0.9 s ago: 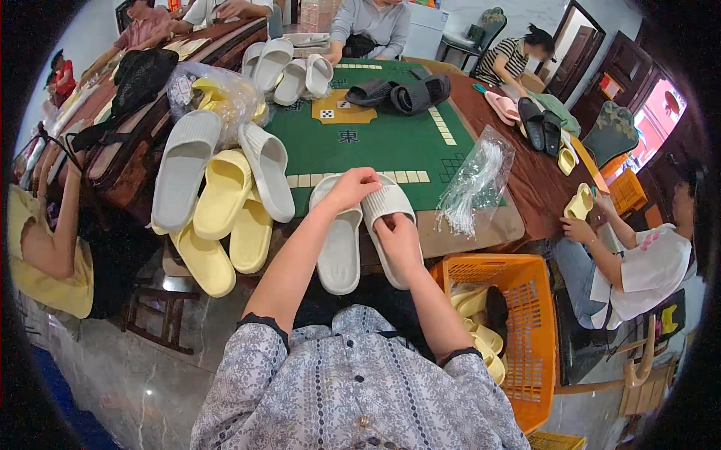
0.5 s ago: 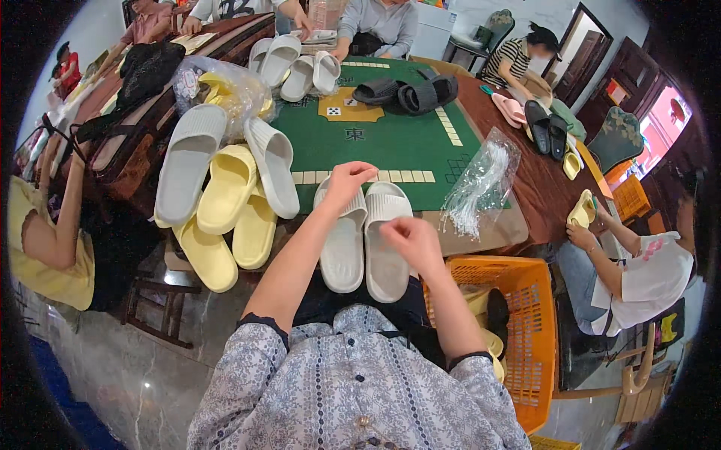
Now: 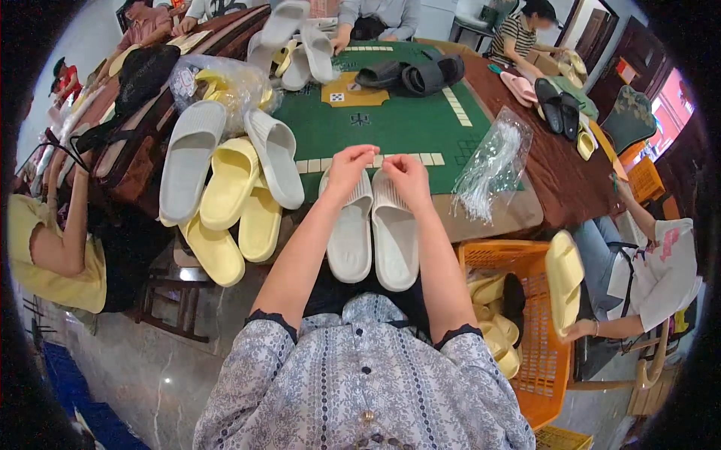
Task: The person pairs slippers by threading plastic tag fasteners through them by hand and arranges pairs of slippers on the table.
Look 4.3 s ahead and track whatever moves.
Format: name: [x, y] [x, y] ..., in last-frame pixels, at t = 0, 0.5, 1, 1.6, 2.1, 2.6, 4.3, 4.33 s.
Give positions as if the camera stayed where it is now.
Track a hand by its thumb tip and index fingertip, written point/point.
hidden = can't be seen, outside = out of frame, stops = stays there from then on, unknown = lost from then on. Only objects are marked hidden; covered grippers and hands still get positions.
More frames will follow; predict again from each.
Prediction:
light gray slipper (left foot): [349, 228] [349, 228] [349, 228] [349, 228] [349, 228] [348, 218] [190, 116] [184, 123]
light gray slipper (right foot): [395, 231] [395, 231] [395, 231] [395, 231] [395, 231] [395, 231] [230, 146] [232, 147]
thin plastic tag fastener: [379, 156] [381, 155] [378, 156] [380, 164] [382, 161] [395, 151] hidden hidden
left hand: [373, 151]/[378, 147] [372, 151]/[375, 149] [374, 152]/[377, 152] [378, 163]/[376, 161] [376, 159]/[376, 158] [384, 202]/[368, 177] [242, 148]/[241, 112] [255, 158]/[257, 119]
right hand: [386, 162]/[386, 163] [387, 162]/[386, 163] [385, 164]/[385, 165] [387, 167]/[387, 168] [387, 163]/[388, 165] [401, 157]/[399, 158] [478, 335]/[499, 342] [474, 336]/[497, 342]

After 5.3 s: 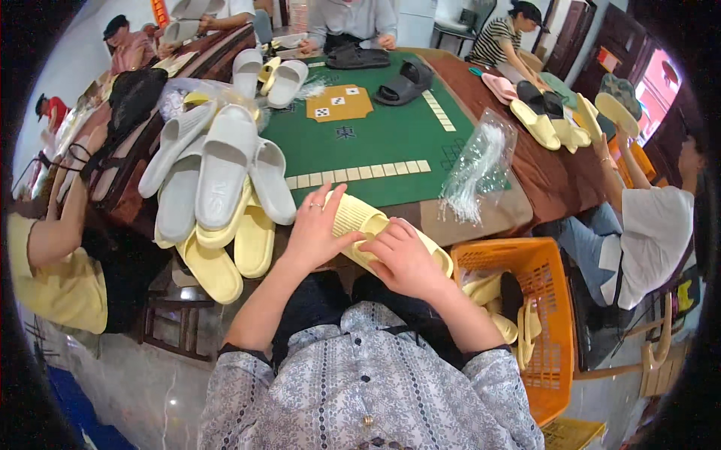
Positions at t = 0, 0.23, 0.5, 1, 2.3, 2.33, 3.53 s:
yellow slipper (left foot): [385, 233] [378, 231] [384, 233] [337, 248] [347, 232] stops
yellow slipper (right foot): [370, 259] [365, 254] [373, 258] [423, 223] [387, 215] stops
left hand: [359, 235]/[342, 188] [360, 235]/[336, 201] [364, 233]/[341, 204] [332, 230]/[329, 200] [334, 210]/[336, 191] stops
right hand: [375, 265]/[366, 249] [370, 268]/[363, 243] [384, 274]/[373, 250] [449, 243]/[444, 237] [444, 213]/[441, 210] [443, 214]/[440, 211] [432, 217]/[435, 217]

